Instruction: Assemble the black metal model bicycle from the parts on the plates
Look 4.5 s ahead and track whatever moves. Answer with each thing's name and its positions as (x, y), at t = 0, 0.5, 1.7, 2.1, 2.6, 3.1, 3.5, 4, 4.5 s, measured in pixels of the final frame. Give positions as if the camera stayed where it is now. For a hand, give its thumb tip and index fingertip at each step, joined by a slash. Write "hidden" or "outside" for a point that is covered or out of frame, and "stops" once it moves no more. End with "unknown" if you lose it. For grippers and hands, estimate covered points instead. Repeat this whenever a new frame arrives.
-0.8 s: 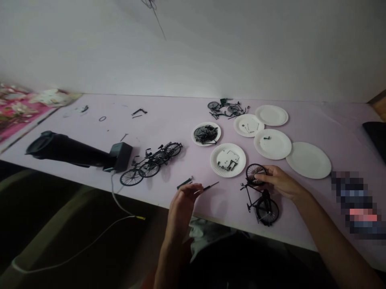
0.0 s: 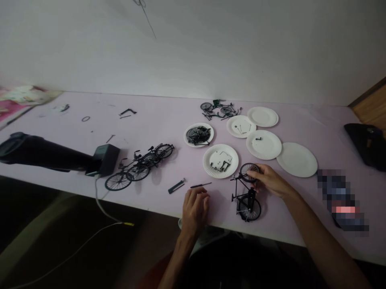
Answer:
black model bicycle: (248, 192) (239, 188) (236, 193) stops
left hand: (207, 198)/(211, 198) (207, 200)/(211, 198) (151, 196)/(163, 191) (145, 197)/(148, 194) (155, 194)/(154, 193) (162, 191)/(163, 193) (167, 189)/(173, 190) (165, 189)/(174, 183) (165, 189)/(174, 184)
right hand: (246, 172)/(249, 174) (245, 174)/(245, 174) (247, 175)/(245, 169) (248, 180)/(247, 172) (248, 178)/(242, 167) (248, 178)/(241, 171) stops

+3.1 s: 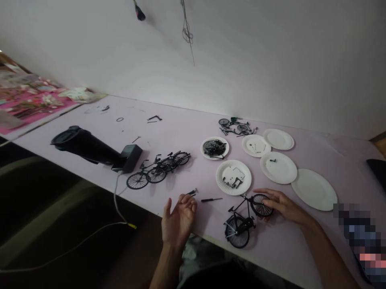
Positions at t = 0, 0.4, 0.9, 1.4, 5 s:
black model bicycle: (247, 218) (247, 217) (247, 216) (247, 216) (240, 211)
left hand: (175, 199)/(177, 201) (181, 197)/(186, 200) (179, 197)/(188, 192) (180, 197)/(188, 193) (219, 178)/(221, 172)
right hand: (262, 200)/(254, 192) (262, 200)/(254, 192) (261, 200)/(254, 192) (260, 199)/(254, 191) (262, 208)/(257, 198)

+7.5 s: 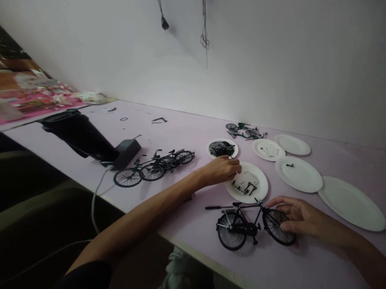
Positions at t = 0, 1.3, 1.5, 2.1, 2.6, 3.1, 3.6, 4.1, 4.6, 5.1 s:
small black handlebar part: hidden hidden hidden hidden hidden hidden (223, 138) (217, 150) (217, 152) hidden
left hand: (235, 173)/(238, 174) (221, 130)/(230, 147) (223, 134)/(231, 150) (230, 144)/(227, 149) (231, 162)/(232, 157) (230, 160)/(233, 157) (224, 147)/(229, 143) (221, 151)/(223, 147) (223, 151)/(225, 151) (244, 174)/(247, 171)
right hand: (281, 227)/(266, 208) (283, 234)/(266, 211) (282, 233)/(266, 211) (282, 232)/(265, 211) (280, 232)/(265, 211) (280, 231)/(264, 210) (282, 233)/(265, 211) (282, 235)/(264, 211) (283, 235)/(271, 215) (283, 236)/(266, 213)

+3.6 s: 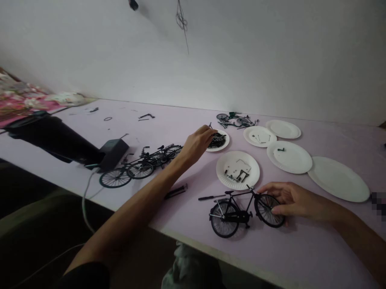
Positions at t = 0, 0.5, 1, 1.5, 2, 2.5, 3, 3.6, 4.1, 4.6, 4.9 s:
black model bicycle: (247, 212) (247, 213) (247, 204) (247, 210) (250, 220) (264, 233) (263, 230) (264, 252) outside (256, 251) (254, 229)
small black handlebar part: (210, 128) (207, 140) (206, 142) hidden hidden hidden (208, 174) (207, 179) stops
left hand: (213, 136)/(218, 132) (211, 141)/(213, 137) (213, 141)/(215, 141) (234, 161)/(237, 158) (236, 164)/(238, 164) (236, 182)/(241, 176) (208, 177)/(212, 174) (193, 234)/(200, 229) outside/(263, 263) (258, 231)/(256, 214) (248, 163)/(247, 154)
right hand: (271, 212)/(256, 194) (271, 214)/(256, 195) (273, 215)/(262, 197) (272, 215)/(257, 196) (275, 224)/(257, 204) (297, 237)/(275, 214) (294, 237)/(272, 212) (302, 263)/(269, 227) (292, 271)/(272, 241) (281, 232)/(259, 214) (279, 216)/(263, 198)

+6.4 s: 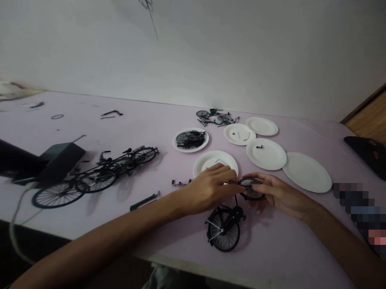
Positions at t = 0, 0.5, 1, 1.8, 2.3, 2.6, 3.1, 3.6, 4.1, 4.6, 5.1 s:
black model bicycle: (234, 210) (234, 210) (233, 211) (234, 208) (231, 216) (233, 216) (230, 213) (228, 212) (227, 207) (234, 199) (239, 204)
left hand: (236, 189)/(244, 191) (235, 191)/(245, 194) (236, 195)/(245, 194) (240, 194)/(242, 191) (240, 192)/(250, 191) (242, 193)/(250, 188) (240, 190)/(255, 170) (238, 191)/(257, 174) (239, 190)/(255, 175) (238, 182)/(240, 171) (239, 184)/(239, 163)
right hand: (251, 186)/(243, 178) (250, 187)/(243, 178) (251, 187)/(243, 178) (244, 183)/(240, 171) (242, 185)/(235, 174) (243, 185)/(234, 179) (244, 184)/(236, 182) (245, 182)/(236, 174) (238, 191)/(241, 171) (246, 182)/(248, 165) (246, 180)/(240, 176)

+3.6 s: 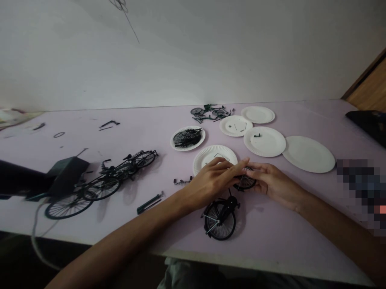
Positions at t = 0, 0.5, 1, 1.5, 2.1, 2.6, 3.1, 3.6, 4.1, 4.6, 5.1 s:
black model bicycle: (229, 201) (228, 197) (234, 189) (239, 193) (253, 192) (254, 194) (254, 197) (252, 196) (253, 197) (251, 199) (251, 201)
left hand: (237, 180)/(252, 159) (238, 178)/(251, 162) (237, 171)/(237, 160) (237, 173)/(235, 153) (204, 162)/(207, 158) (206, 159)/(211, 161) (213, 163)/(219, 164) (221, 162)/(223, 160) (227, 166)/(229, 166) (234, 169)/(234, 170) (240, 176)/(243, 173)
right hand: (243, 170)/(234, 164) (238, 180)/(239, 161) (244, 170)/(245, 153) (244, 168)/(238, 165) (248, 165)/(246, 167) (247, 170)/(245, 171) (245, 171)/(243, 172) (243, 172)/(241, 172) (243, 172)/(240, 172) (239, 178)/(235, 176) (238, 180)/(234, 179)

